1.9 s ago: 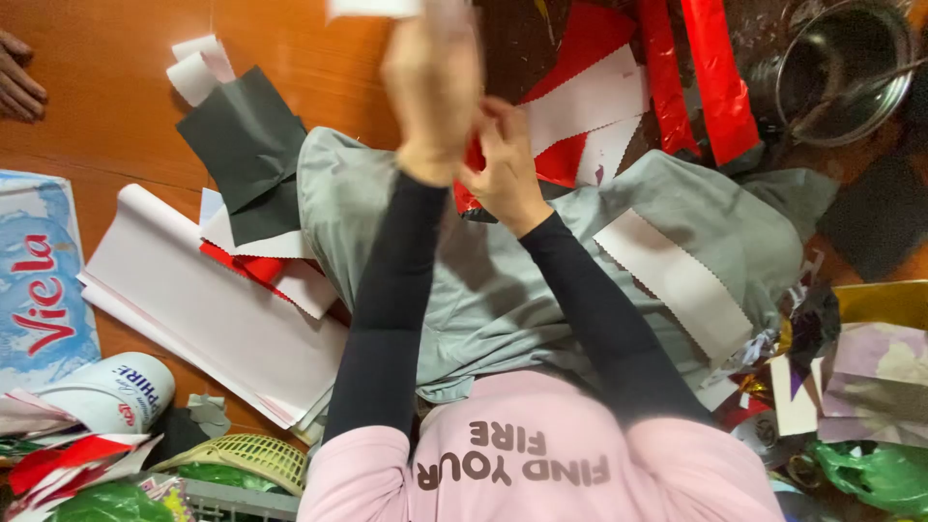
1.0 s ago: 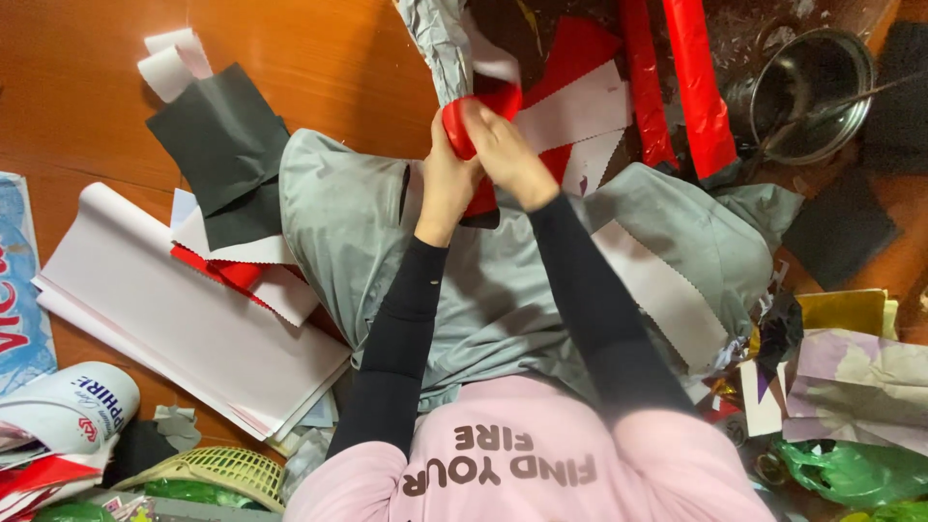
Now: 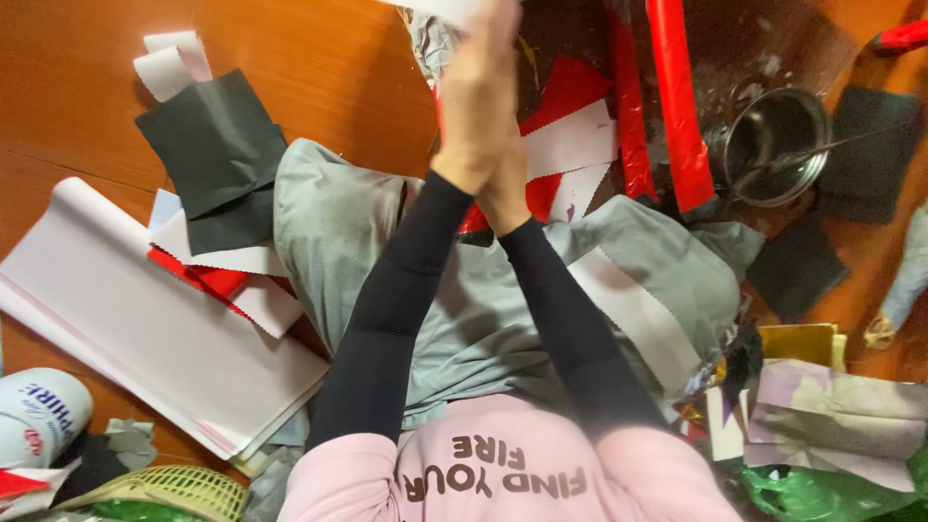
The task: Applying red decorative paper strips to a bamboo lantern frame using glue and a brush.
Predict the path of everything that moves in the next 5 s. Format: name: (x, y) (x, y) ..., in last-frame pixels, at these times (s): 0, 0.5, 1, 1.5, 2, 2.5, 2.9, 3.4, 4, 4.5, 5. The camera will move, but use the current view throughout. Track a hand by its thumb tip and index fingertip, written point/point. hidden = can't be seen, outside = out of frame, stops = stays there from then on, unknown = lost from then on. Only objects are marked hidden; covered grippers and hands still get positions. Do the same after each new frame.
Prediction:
bamboo horse lantern frame with red legs: (529, 36) (521, 7) (528, 3) (526, 2) outside outside outside outside (478, 30) (483, 6) (483, 6)
red paper strip with white back: (442, 22) (494, 99) (469, 96) (397, 53) (451, 8) (456, 38) outside outside hidden hidden hidden
red paper strip with white back and zigzag edge: (635, 316) (635, 316) (635, 316) (635, 316) (635, 316) (635, 316) (635, 316) (635, 316) (635, 316) (641, 317) (575, 283)
left hand: (504, 57)/(497, 21) (483, 131)/(447, 93) (482, 135)/(418, 75) (473, 88)/(392, 39) (430, 18)/outside outside outside (414, 139)/(381, 40) (337, 129)/(363, 44) (535, 258)/(556, 205) (474, 182)/(494, 164)
right hand: (464, 142)/(477, 118) (502, 105)/(502, 98) (467, 83)/(480, 57) (471, 67)/(431, 66) (491, 109)/(441, 142) (483, 117)/(443, 155) (468, 127)/(471, 80) (591, 135)/(549, 70) (625, 167)/(602, 116) (614, 271)/(620, 259) (643, 324)/(643, 306)

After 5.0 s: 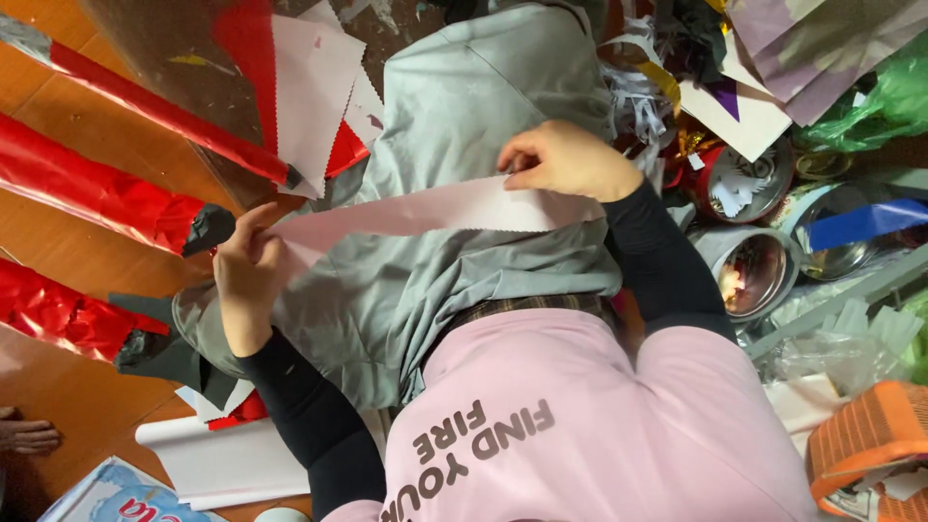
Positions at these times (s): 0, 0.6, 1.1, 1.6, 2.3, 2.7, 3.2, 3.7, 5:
red paper strip with white back and zigzag edge: (435, 210) (443, 220) (425, 235) (384, 258) (324, 80) (328, 88) (337, 95) (335, 76) (341, 87)
red paper strip with white back and zigzag edge: hidden hidden hidden (526, 157) outside outside outside stops
thin glue brush: outside outside outside outside outside outside outside (363, 51) (366, 130)
left hand: (269, 240)/(269, 209) (460, 235)/(457, 212) (437, 233)/(435, 222) (375, 236)/(386, 223) (397, 168)/(380, 149) (359, 153)/(347, 144) (369, 154)/(343, 147) (367, 140)/(350, 137) (384, 150)/(381, 147)
right hand: (508, 189)/(501, 170) (444, 235)/(441, 217) (435, 216)/(448, 230) (449, 99)/(462, 113) outside outside outside (427, 64)/(403, 47) (442, 157)/(404, 132)

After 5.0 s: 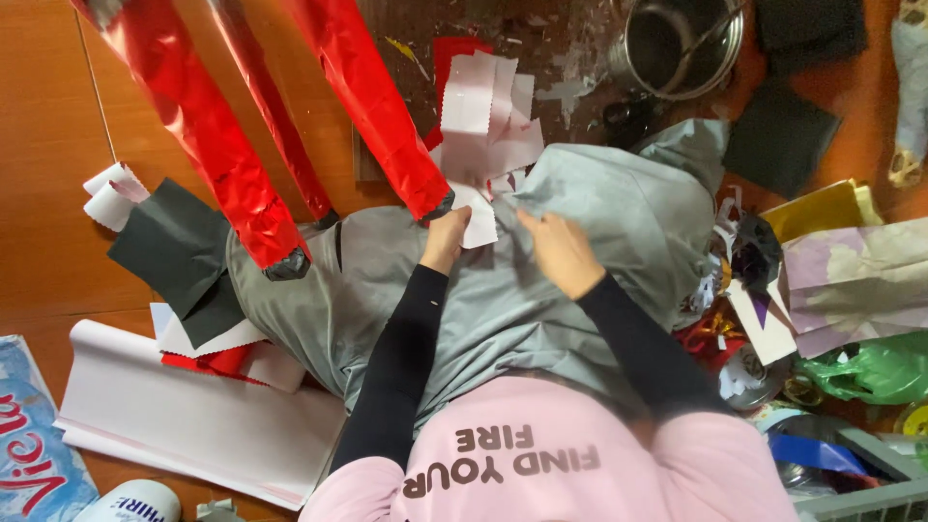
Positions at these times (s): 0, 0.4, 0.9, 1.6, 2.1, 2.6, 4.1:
bamboo horse lantern frame with red legs: (254, 73) (254, 73) (254, 73) (254, 73) (254, 73) (254, 73) (195, 36)
red paper strip with white back and zigzag edge: (468, 145) (464, 134) (478, 165) (480, 161) (467, 125) outside outside
thin glue brush: (505, 196) (503, 47) (516, 236) (637, 129) (630, 114) stops
left hand: (471, 208)/(469, 204) (469, 210)/(474, 201) (466, 160)/(479, 155) (456, 162)/(458, 166) (449, 176)/(460, 163) (180, 111)/(182, 80) outside
right hand: (538, 242)/(518, 209) (528, 97)/(527, 82) (548, 278)/(540, 260) (661, 197)/(663, 184) (480, 212)/(491, 210) outside/(209, 30) outside

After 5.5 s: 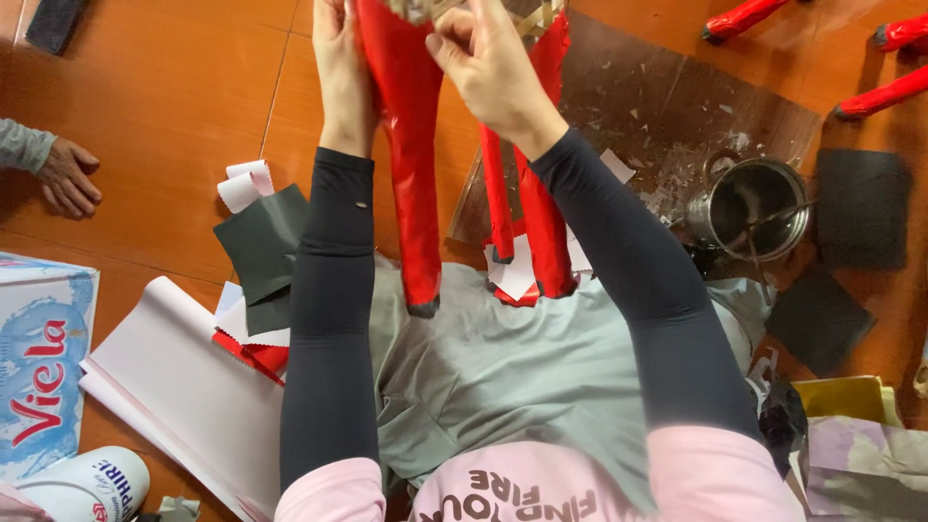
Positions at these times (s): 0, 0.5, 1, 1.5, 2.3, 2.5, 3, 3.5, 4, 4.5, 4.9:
bamboo horse lantern frame with red legs: (464, 94) (460, 94) (451, 95) (458, 99) (449, 71) stops
red paper strip with white back and zigzag edge: (399, 51) (385, 48) (382, 49) (393, 50) (393, 13) stops
red paper strip with white back and zigzag edge: (609, 171) (609, 171) (609, 171) (609, 171) (575, 197) (584, 208) (603, 222) (593, 216) (579, 211) (575, 212) (569, 210)
thin glue brush: (755, 258) (755, 258) (755, 258) (755, 258) (764, 246) (766, 243) (770, 238) (730, 221) (733, 222) (734, 221) (746, 214)
left hand: (355, 4)/outside outside (322, 21)/outside (341, 16)/(398, 14) (511, 257)/(508, 255) (509, 271)/(510, 258) (499, 262)/(497, 241) (508, 265)/(490, 237) (507, 261)/(482, 240) (504, 263)/(484, 241) (499, 259)/(478, 242)
right hand: (432, 35)/(440, 11) (418, 43)/outside (408, 49)/outside (408, 21)/(412, 41) (558, 286)/(560, 272) (569, 272)/(566, 260) (701, 240)/(730, 235) (687, 227)/(698, 219) (715, 227)/(716, 218) (718, 230)/(720, 222) (728, 233)/(725, 223)

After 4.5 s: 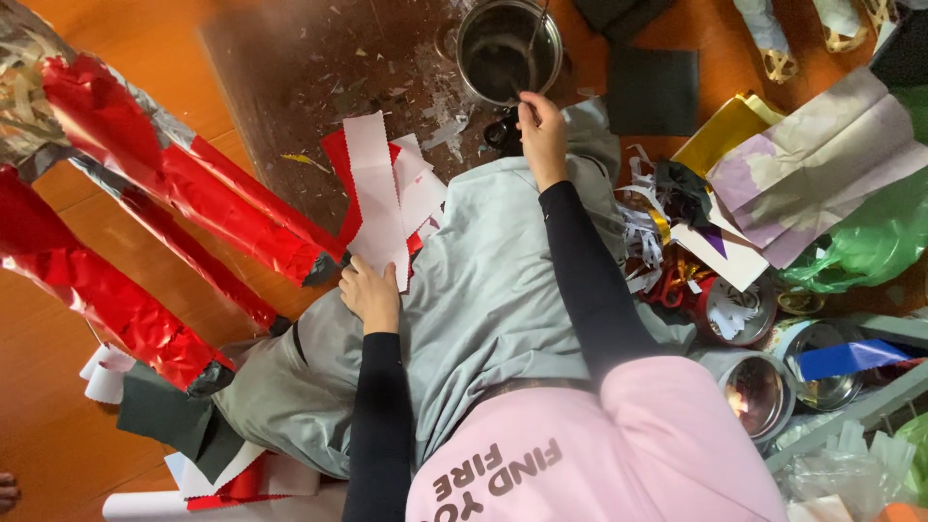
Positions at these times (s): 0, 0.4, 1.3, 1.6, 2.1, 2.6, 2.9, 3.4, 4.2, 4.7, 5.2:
red paper strip with white back and zigzag edge: (377, 200) (374, 201) (378, 200) (370, 199) (353, 209) stops
thin glue brush: (518, 93) (523, 77) (529, 79) (527, 84) (521, 88) (471, 118) (356, 203) (375, 240) (415, 254) (409, 247) (318, 163)
left hand: (391, 265)/(359, 262) (385, 264)/(357, 266) (373, 264)/(364, 260) (378, 266)/(371, 255) (380, 269)/(374, 249) (382, 259)/(373, 247) (385, 262)/(371, 245) (383, 262)/(389, 250) (360, 250)/(382, 240) (369, 254)/(380, 246) (365, 258)/(384, 247)
right hand: (523, 102)/(523, 92) (533, 98)/(528, 89) (522, 102)/(517, 94) (521, 103)/(518, 105) (524, 102)/(514, 110) (502, 175)/(489, 156) (415, 220)/(392, 202) (437, 268)/(411, 250) (474, 287)/(451, 268) (458, 255)/(439, 248) (373, 182)/(361, 172)

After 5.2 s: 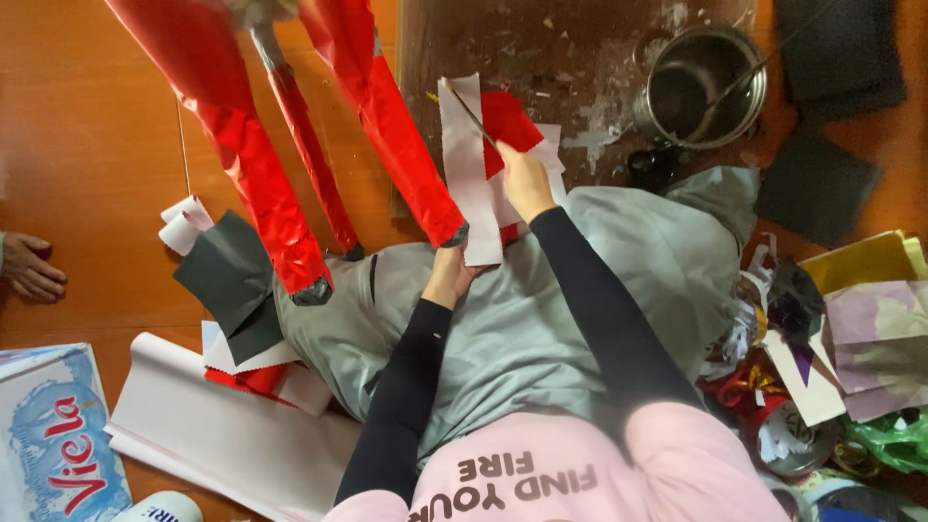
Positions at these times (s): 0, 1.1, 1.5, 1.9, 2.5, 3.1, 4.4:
bamboo horse lantern frame with red legs: (283, 87) (283, 87) (302, 152) (353, 142) (387, 114) (387, 114) (375, 98)
red paper strip with white back and zigzag edge: (188, 43) (188, 43) (228, 139) (290, 127) (344, 94) (344, 94) (319, 89)
red paper strip with white back and zigzag edge: (467, 170) (561, 184) (596, 221) (517, 169) (491, 168) (424, 135) (432, 105)
thin glue brush: (473, 119) (689, 169) stops
left hand: (460, 223)/(478, 219) (543, 212)/(554, 208) (435, 187)/(427, 164) (443, 288)/(457, 250) (410, 142)/(431, 128) (449, 155)/(465, 179) (469, 123)/(454, 102)
right hand: (506, 156)/(498, 141) (592, 215)/(588, 203) (596, 234)/(598, 208) (529, 169)/(524, 160) (550, 203)/(544, 174) (424, 136)/(425, 141) (483, 144)/(473, 109)

